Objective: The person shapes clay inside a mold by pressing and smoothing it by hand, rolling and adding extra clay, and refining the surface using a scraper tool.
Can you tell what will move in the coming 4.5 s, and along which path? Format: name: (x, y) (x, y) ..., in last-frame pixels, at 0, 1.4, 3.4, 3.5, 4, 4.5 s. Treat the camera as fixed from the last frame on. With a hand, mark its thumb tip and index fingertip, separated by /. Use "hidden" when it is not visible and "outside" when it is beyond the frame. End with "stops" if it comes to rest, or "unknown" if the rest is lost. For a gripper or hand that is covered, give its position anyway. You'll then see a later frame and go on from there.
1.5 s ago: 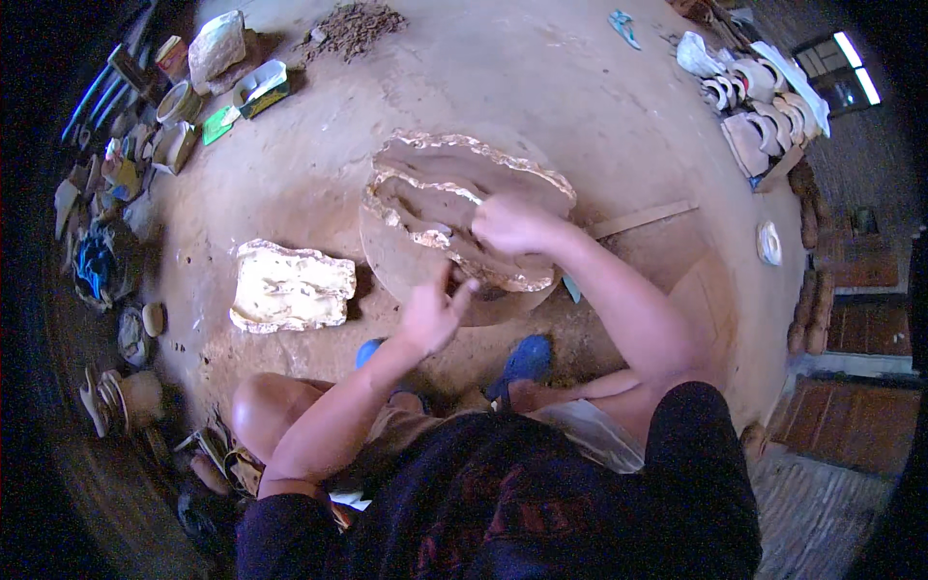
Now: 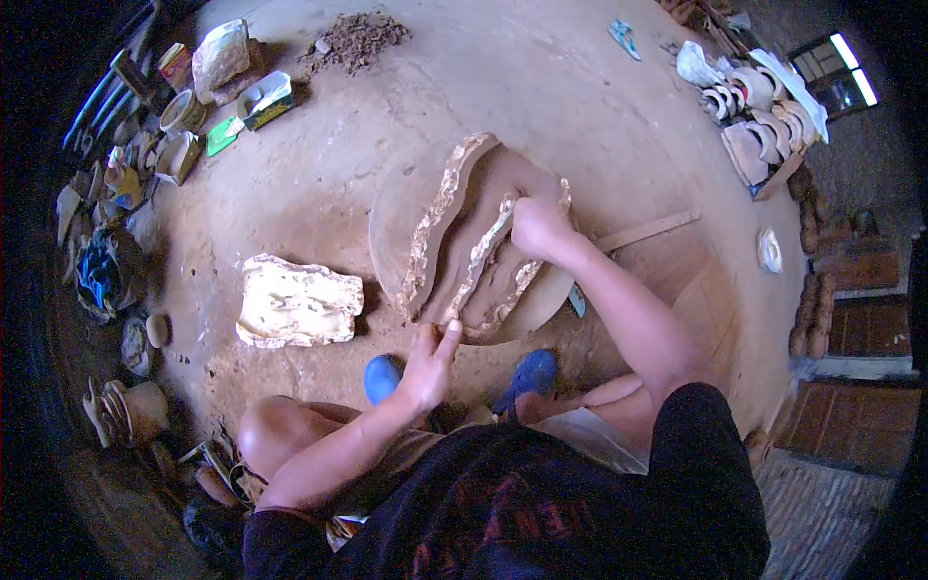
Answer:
clay-lined plaster mold: (481, 244) (464, 245) (458, 248) (459, 249) (467, 251) (474, 252)
round turntable: (471, 238) (453, 258) stops
small lump of brown clay: (438, 332) (459, 281) (375, 279) (387, 284) (387, 267) (408, 270)
left hand: (451, 324)/(444, 327) (457, 268)/(472, 278) (402, 277)/(380, 268) (409, 278)/(386, 269) (406, 265)/(379, 254) (429, 268)/(395, 253)
right hand: (525, 227)/(525, 228) (465, 286)/(466, 273) (453, 234)/(458, 212) (455, 236)/(456, 208) (465, 236)/(440, 201) (467, 236)/(434, 206)

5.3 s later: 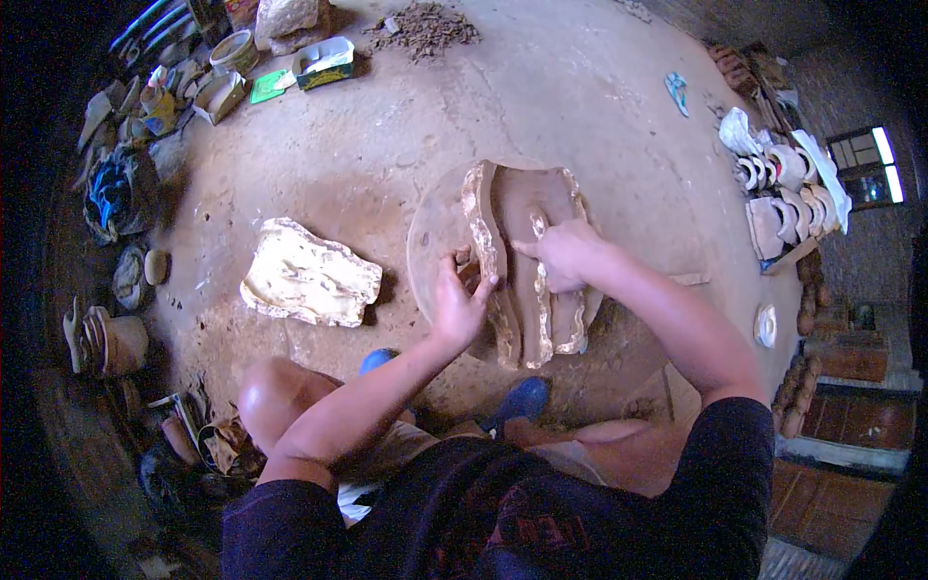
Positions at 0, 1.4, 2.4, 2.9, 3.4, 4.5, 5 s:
clay-lined plaster mold: (529, 261) (530, 262) (530, 263) (494, 238) (512, 259) (494, 252) (493, 256)
left hand: (489, 274)/(463, 253) (484, 266)/(464, 251) (486, 275)/(462, 235) (438, 250)/(428, 219) (473, 281)/(449, 257) (462, 275)/(425, 246) (469, 286)/(428, 255)
right hand: (557, 276)/(522, 249) (535, 334)/(520, 295) (688, 380)/(692, 371) (631, 398)/(642, 397) (640, 414)/(644, 418) (645, 417)/(658, 420) (631, 410)/(630, 410)

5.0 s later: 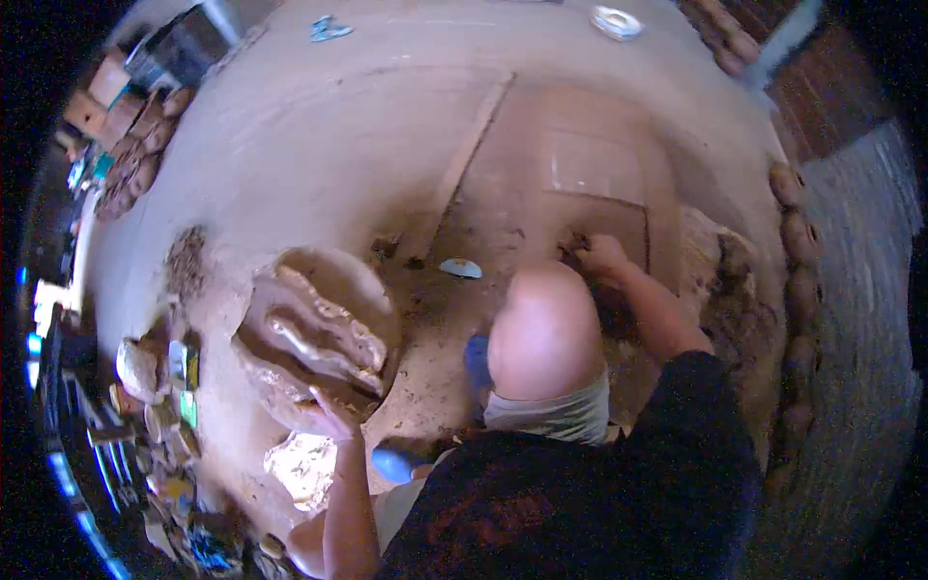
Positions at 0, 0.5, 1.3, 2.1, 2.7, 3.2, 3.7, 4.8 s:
small lump of brown clay: hidden (324, 392) (298, 369) (298, 414) (267, 439) (260, 463) (257, 425) (289, 389)
left hand: (315, 383)/(290, 393) (329, 379)/(306, 391) (284, 384)/(294, 352) (265, 448)/(259, 379) (240, 490)/(229, 408) (230, 484)/(221, 417) (225, 434)/(235, 403) (289, 381)/(290, 380)
right hand: (578, 251)/(583, 249) (585, 232)/(592, 233) (531, 148)/(536, 152) (295, 389)/(279, 350) (252, 417)/(243, 370) (225, 460)/(219, 394) (268, 433)/(260, 417) (267, 307)/(272, 294)

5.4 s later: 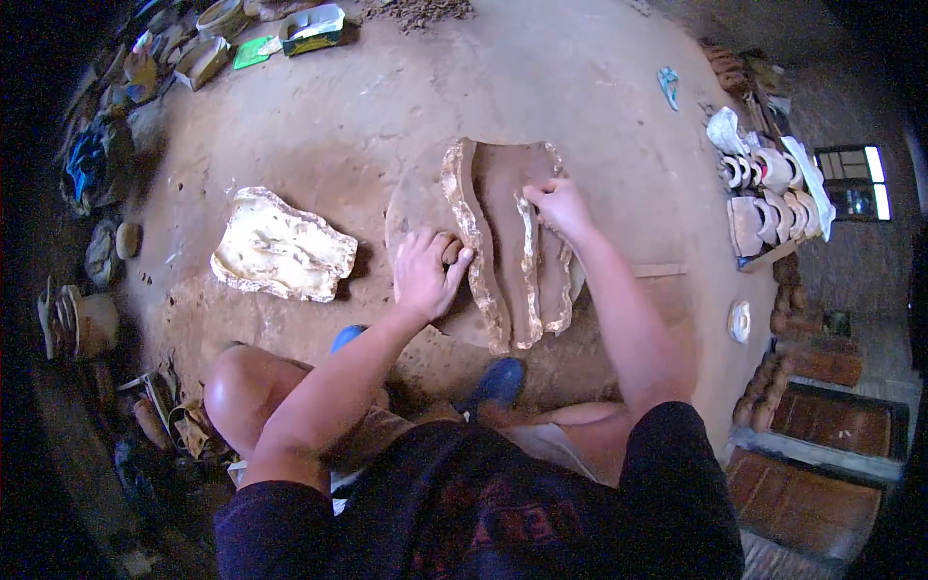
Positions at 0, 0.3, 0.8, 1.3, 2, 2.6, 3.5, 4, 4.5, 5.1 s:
left hand: (467, 253)/(454, 245) (470, 253)/(456, 245) (476, 261)/(457, 245) (477, 266)/(456, 243) (481, 275)/(452, 241) (482, 273)/(453, 241) (474, 269)/(449, 238) (472, 266)/(448, 235) (470, 266)/(445, 237) (463, 251)/(450, 236)
right hand: (522, 193)/(528, 197) (527, 191)/(529, 199) (531, 212)/(539, 219) (534, 226)/(539, 226) (533, 255)/(539, 253) (538, 268)/(539, 267) (549, 312)/(546, 301) (551, 344)/(543, 310) (551, 353)/(547, 313) (547, 349)/(545, 318)

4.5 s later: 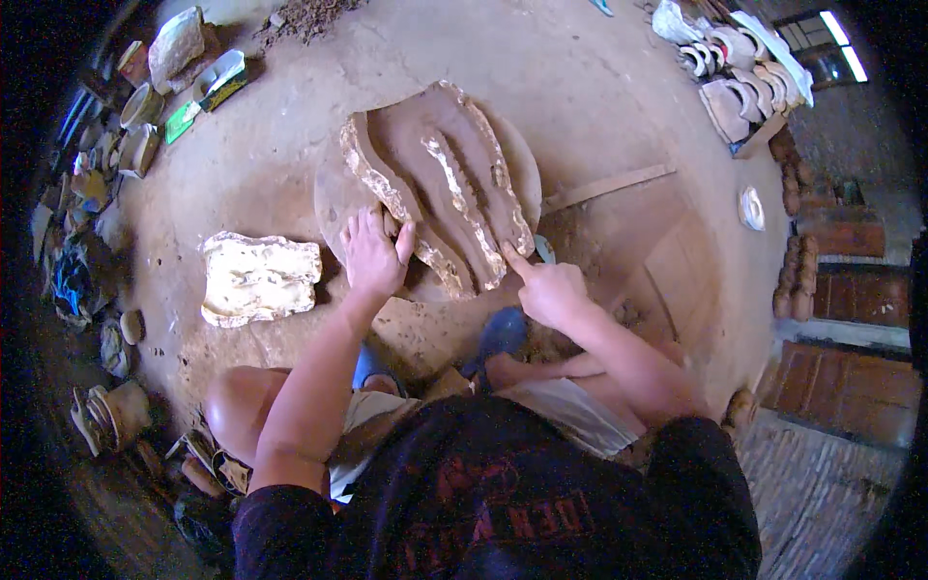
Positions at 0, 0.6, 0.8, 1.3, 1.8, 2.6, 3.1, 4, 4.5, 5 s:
small lump of brown clay: (390, 223) (373, 218) (422, 234) (442, 224) (376, 204) (377, 201) (371, 202) (380, 209) stops
left hand: (409, 225)/(378, 207) (392, 213)/(379, 204) (399, 204)/(407, 209) (432, 214)/(440, 219) (385, 205)/(369, 191) (388, 204)/(370, 192) (384, 203)/(366, 190) (397, 213)/(373, 204) (401, 213)/(376, 205) (396, 209)/(369, 195)
right hand: (526, 285)/(509, 245) (513, 281)/(504, 250) (465, 248)/(469, 212) (459, 226)/(462, 212) (457, 120)/(454, 119) (473, 182)/(471, 172) (493, 230)/(492, 214) (507, 238)/(510, 217) (464, 198)/(464, 190) (428, 152)/(433, 156)

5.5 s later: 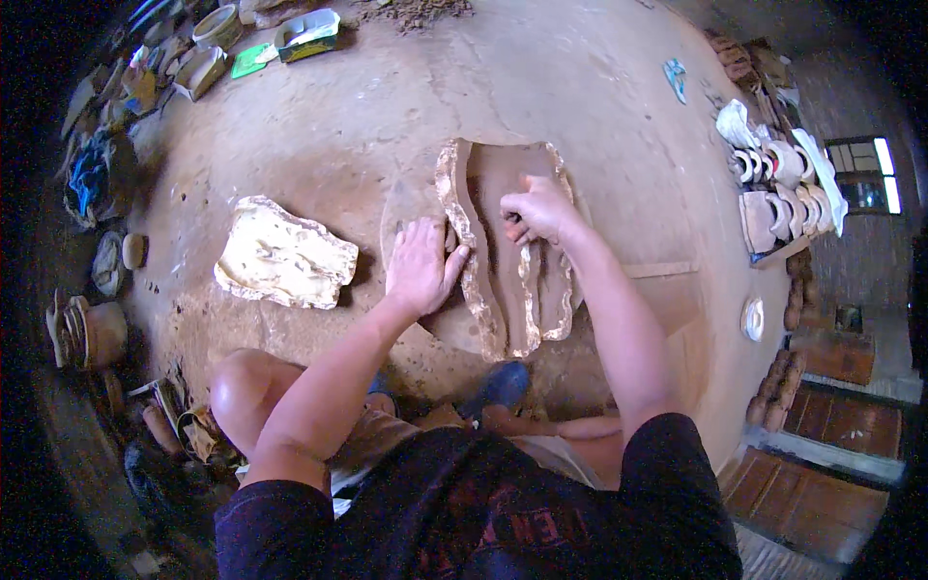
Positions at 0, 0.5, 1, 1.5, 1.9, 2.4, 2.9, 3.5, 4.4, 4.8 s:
clay-lined plaster mold: (510, 246) (510, 248) (510, 248) (510, 247) (511, 248) (511, 242) (513, 238) (513, 238) (531, 243) (520, 240)
small lump of brown clay: (450, 239) (451, 238) (449, 236) (449, 233) (452, 231) (446, 224) (538, 276) (405, 274) (426, 226) (435, 244)
light blue scraper: hidden hidden hidden hidden hidden hidden hidden (557, 312) (609, 293) (565, 189)
left hand: (464, 249)/(441, 227) (465, 249)/(443, 226) (464, 248)/(441, 223) (463, 245)/(442, 219) (466, 243)/(444, 221) (457, 232)/(441, 216) (537, 264)/(537, 261) (406, 261)/(399, 247) (431, 221)/(426, 212) (447, 244)/(438, 231)
right hand: (504, 206)/(517, 184) (511, 217)/(526, 185) (521, 218)/(514, 174) (526, 238)/(494, 193) (508, 231)/(495, 189) (515, 347)/(510, 314) (537, 322)/(555, 268) (560, 327)/(562, 318) (610, 289)/(606, 281) (581, 196)/(576, 181)

